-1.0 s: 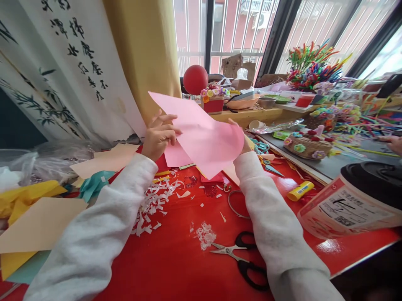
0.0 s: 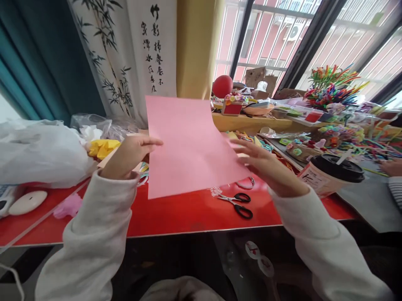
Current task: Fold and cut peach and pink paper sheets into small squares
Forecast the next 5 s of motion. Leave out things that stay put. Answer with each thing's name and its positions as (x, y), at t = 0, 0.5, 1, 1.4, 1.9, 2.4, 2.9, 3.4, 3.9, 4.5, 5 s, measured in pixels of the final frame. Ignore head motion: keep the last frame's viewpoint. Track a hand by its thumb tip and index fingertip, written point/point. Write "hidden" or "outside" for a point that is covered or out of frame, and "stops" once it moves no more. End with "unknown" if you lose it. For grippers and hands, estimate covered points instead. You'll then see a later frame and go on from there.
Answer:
pink paper sheet: (188, 149) (178, 203) (176, 205) (177, 204) (181, 190) (189, 187) (191, 186) (193, 183) stops
left hand: (157, 147)/(162, 144) (141, 204)/(152, 193) (142, 241)/(153, 223) (145, 240)/(157, 225) (170, 193)/(167, 198) (192, 178)/(189, 179) (194, 177)/(191, 178) (194, 176)/(191, 175) stops
right hand: (237, 160)/(231, 142) (218, 217)/(212, 206) (206, 243)/(203, 221) (210, 239)/(205, 222) (214, 235)/(205, 222) (218, 227)/(225, 204) (219, 226)/(213, 209) (223, 218)/(215, 203) (225, 218)/(214, 204) (222, 217)/(215, 203) (225, 223)/(218, 211)

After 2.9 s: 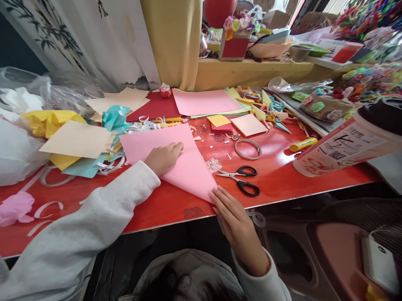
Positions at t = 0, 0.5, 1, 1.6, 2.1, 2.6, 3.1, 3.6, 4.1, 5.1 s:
pink paper sheet: (179, 165) (181, 161) (182, 160) (183, 160) (184, 161) (186, 161) (185, 164) (179, 156) (175, 157) (178, 166)
left hand: (183, 152)/(180, 153) (184, 150)/(180, 149) (183, 150)/(180, 149) (185, 150)/(181, 149) (185, 150)/(182, 148) (185, 149)/(181, 148) (186, 145)/(184, 145) (224, 217)/(221, 196) (201, 216)/(204, 189) (144, 190)/(140, 169)
right hand: (218, 211)/(209, 193) (223, 201)/(212, 185) (225, 200)/(210, 186) (221, 199)/(212, 185) (225, 206)/(216, 194) (230, 210)/(222, 199) (231, 209)/(221, 200) (229, 210)/(221, 201) (229, 210)/(221, 201) (226, 227)/(216, 221)

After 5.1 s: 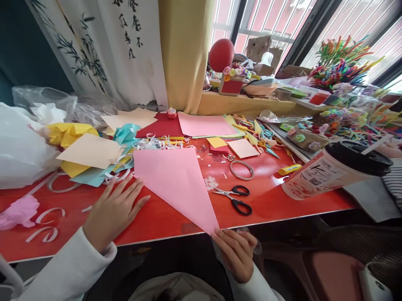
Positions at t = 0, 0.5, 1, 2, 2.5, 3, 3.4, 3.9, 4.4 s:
pink paper sheet: (179, 182) (172, 221) (166, 228) (167, 234) (150, 263) (144, 241) (142, 225) (148, 234) (162, 231)
black-handled scissors: (233, 196) (233, 196) (233, 196) (233, 196) (233, 196) (233, 196) (232, 203) (245, 204) (250, 245)
left hand: (145, 203)/(144, 182) (152, 201)/(152, 188) (153, 199)/(152, 187) (122, 274)/(124, 294) outside outside (148, 249)/(163, 256) (155, 259)/(166, 274) (170, 258)/(180, 263)
right hand: (221, 245)/(211, 237) outside (171, 208)/(164, 209) (157, 181)/(148, 179) (147, 189)/(143, 188) (158, 184)/(146, 175) (225, 201)/(213, 198) (246, 214)/(243, 198) (241, 271)/(243, 252)

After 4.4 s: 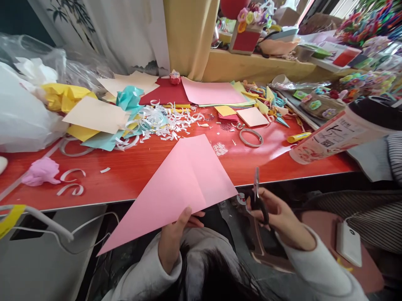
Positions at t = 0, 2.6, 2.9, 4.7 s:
pink paper sheet: (179, 186) (188, 193) (188, 194) (188, 211)
black-handled scissors: (258, 196) (224, 227) (226, 226) (230, 226)
left hand: (189, 204)/(197, 209) (214, 207)/(216, 224) (216, 209)/(216, 225) (225, 223)/(231, 246)
right hand: (253, 211)/(252, 200) (213, 234)/(226, 247) (213, 233)/(228, 247) (221, 233)/(226, 245)

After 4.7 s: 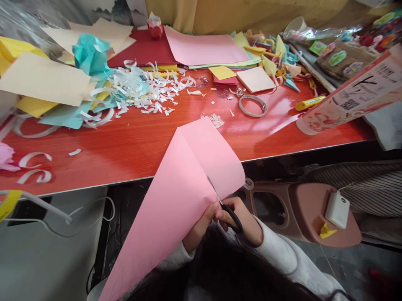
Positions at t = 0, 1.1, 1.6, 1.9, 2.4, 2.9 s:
black-handled scissors: (223, 206) (221, 204) (218, 202) (218, 201) (217, 200) (216, 195)
left hand: (217, 203)/(223, 225) (216, 209)/(216, 229) (216, 209)/(216, 230) (216, 210)/(216, 229) (216, 211)/(218, 227) (218, 212)/(217, 232)
right hand: (211, 215)/(218, 224) (208, 212)/(217, 224) (206, 210)/(216, 220) (205, 209)/(215, 218) (204, 209)/(215, 216) (203, 205)/(214, 210)

